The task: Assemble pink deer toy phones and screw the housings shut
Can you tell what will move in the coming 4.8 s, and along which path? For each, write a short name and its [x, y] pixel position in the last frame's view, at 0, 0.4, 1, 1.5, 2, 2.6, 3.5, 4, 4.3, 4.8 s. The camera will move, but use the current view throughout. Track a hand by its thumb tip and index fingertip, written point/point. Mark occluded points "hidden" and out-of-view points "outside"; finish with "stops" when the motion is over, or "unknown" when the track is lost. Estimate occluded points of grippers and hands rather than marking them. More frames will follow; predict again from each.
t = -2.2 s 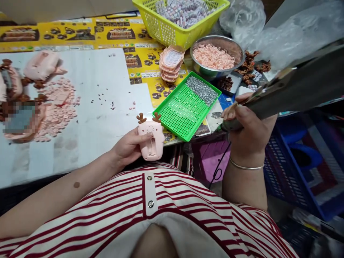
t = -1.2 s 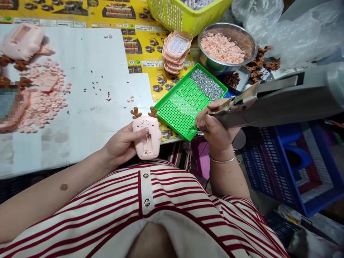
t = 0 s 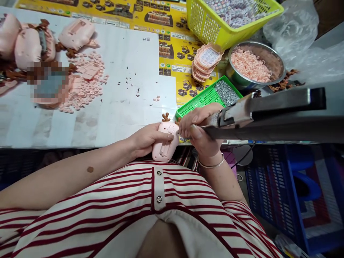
pink deer toy phone: [166, 140] [165, 143] [160, 150] [159, 153] [161, 152] [161, 149] [164, 143] [160, 153] [167, 155] [159, 136]
grey electric screwdriver: hidden [277, 133] [279, 131] [264, 144] [275, 147] hidden [265, 134] [273, 156] [291, 149] [319, 139]
left hand: [177, 137]/[176, 131] [177, 139]/[177, 128] [176, 148]/[172, 149] [175, 152]/[171, 153] [174, 148]/[174, 151] [169, 151]/[170, 121] [167, 148]/[174, 131] [167, 156]/[177, 145] [173, 160]/[183, 149] [167, 134]/[166, 117]

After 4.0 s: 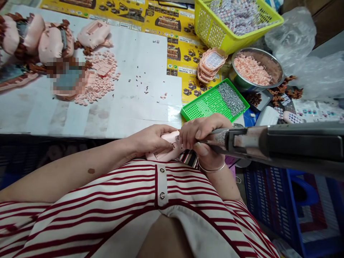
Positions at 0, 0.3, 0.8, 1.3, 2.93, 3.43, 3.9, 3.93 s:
pink deer toy phone: [167, 146] [174, 148] [165, 131] [164, 124] [167, 114] stops
grey electric screwdriver: [269, 143] [284, 138] [306, 131] [292, 113] hidden [288, 117] [282, 110] [282, 110]
left hand: [174, 148]/[182, 140] [179, 152]/[188, 143] [174, 129]/[172, 114] [168, 117]/[166, 105] [173, 110]/[170, 103] stops

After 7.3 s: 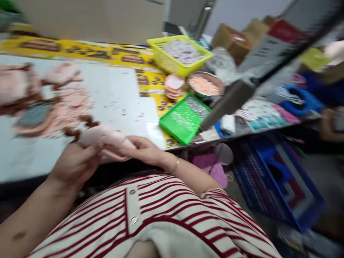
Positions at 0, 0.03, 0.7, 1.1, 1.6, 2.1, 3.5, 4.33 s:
antlered pink housing with circuit board: hidden hidden outside outside outside [99, 128] [86, 131] [91, 134]
pink keypad front shell: [174, 82] [174, 82] [174, 82] [174, 82] [174, 82] [174, 79] [124, 124] [132, 129]
left hand: [108, 142]/[109, 136] [103, 141]/[105, 136] outside unknown
right hand: [116, 155]/[112, 146] [115, 157]/[110, 145] [116, 137]/[118, 137] [119, 136]/[119, 138] [118, 136]/[120, 140] [172, 83]/[174, 80] [133, 120]/[132, 122] [140, 123]/[121, 126]

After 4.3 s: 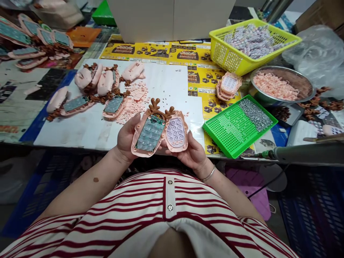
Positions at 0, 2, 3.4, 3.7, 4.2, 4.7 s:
antlered pink housing with circuit board: [149, 133] [172, 132] [174, 130] [177, 128] [173, 144] [176, 143]
pink keypad front shell: [176, 132] [191, 138] [180, 128] [184, 128] [181, 145] [179, 149]
left hand: [140, 115]/[161, 118] [178, 129]/[164, 132] [186, 129]/[179, 118] [189, 128]/[183, 114] [173, 128]/[176, 125] [185, 142]/[171, 134]
right hand: [186, 128]/[169, 128] [186, 147]/[179, 134] [166, 144]/[178, 124] [167, 142]/[180, 124] [169, 158]/[166, 139] [177, 147]/[175, 133]

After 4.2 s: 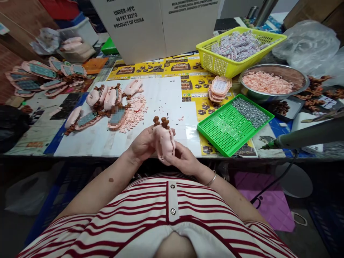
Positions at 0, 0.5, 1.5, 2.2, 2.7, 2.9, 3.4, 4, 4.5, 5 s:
grey electric screwdriver: [309, 136] [309, 136] [309, 136] [309, 136] [309, 136] [309, 136] outside [328, 127] [315, 133] [262, 128]
antlered pink housing with circuit board: [163, 143] [165, 142] [181, 128] [164, 130] [167, 128] [168, 132] [192, 154] stops
pink keypad front shell: [171, 143] [167, 147] [183, 134] [160, 136] hidden hidden hidden hidden hidden hidden
left hand: [162, 129]/[168, 127] [173, 140]/[163, 135] [175, 134]/[174, 126] [155, 120]/[167, 117] [153, 114]/[166, 110] [162, 119]/[168, 116] [199, 147]/[199, 143] [199, 146]/[198, 141] [198, 151]/[198, 145] [201, 150]/[200, 144]
right hand: [162, 157]/[161, 141] [168, 147]/[167, 134] [182, 128]/[182, 122] [161, 143]/[169, 122] [165, 140]/[177, 116] [184, 160]/[188, 132] [280, 126]/[279, 119] [269, 129]/[271, 113] [271, 128]/[271, 114] [216, 135]/[212, 113]

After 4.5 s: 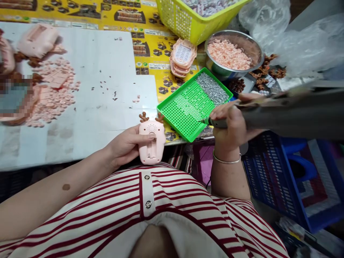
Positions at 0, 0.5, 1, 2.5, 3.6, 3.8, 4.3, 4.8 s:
grey electric screwdriver: [279, 116] [224, 116] hidden hidden [246, 118] hidden hidden hidden
antlered pink housing with circuit board: [152, 141] [151, 141] [150, 141] [150, 144] [147, 141] [146, 140] [145, 141] [144, 145]
left hand: [158, 136]/[159, 129] [160, 136]/[161, 127] [160, 136]/[161, 127] [160, 139]/[162, 130] [155, 142]/[155, 134] [155, 140]/[156, 132] [154, 139]/[154, 134] [154, 140]/[153, 139]
right hand: [231, 106]/[234, 86] [168, 119]/[164, 86] [173, 116]/[169, 96] unknown

